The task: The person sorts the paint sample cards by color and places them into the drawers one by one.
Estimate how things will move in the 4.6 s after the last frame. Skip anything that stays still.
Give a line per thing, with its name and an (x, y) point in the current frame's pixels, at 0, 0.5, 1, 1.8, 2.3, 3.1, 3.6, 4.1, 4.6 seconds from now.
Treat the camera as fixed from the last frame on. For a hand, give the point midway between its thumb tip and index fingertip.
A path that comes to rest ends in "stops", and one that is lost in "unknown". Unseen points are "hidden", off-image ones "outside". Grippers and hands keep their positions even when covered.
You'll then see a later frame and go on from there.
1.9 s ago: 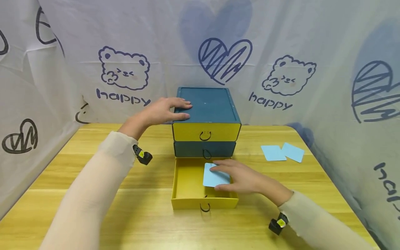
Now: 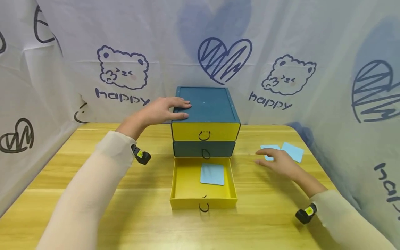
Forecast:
light blue paint sample card: (273, 151) (273, 151) (273, 151) (272, 153) (269, 154) (251, 165) (225, 177) (201, 179) (196, 180)
right hand: (251, 155) (262, 152) (264, 151) (264, 153) (261, 152) (244, 163) (219, 174) (195, 176) (193, 174)

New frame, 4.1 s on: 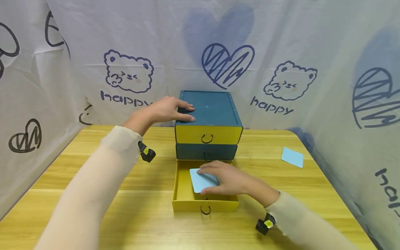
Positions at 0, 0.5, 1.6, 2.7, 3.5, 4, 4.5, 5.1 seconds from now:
light blue paint sample card: (292, 157) (292, 157) (292, 157) (292, 157) (293, 154) (291, 156) (287, 158) (285, 159)
right hand: (198, 178) (195, 176) (257, 155) (284, 153) (281, 153) (279, 153) (277, 154) (278, 148)

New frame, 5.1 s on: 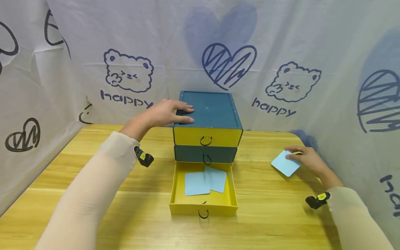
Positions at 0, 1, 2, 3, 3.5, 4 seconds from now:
light blue paint sample card: (286, 163) (244, 177) (211, 191) stops
right hand: (279, 151) (240, 160) (216, 172) (213, 214) (202, 208) (199, 204)

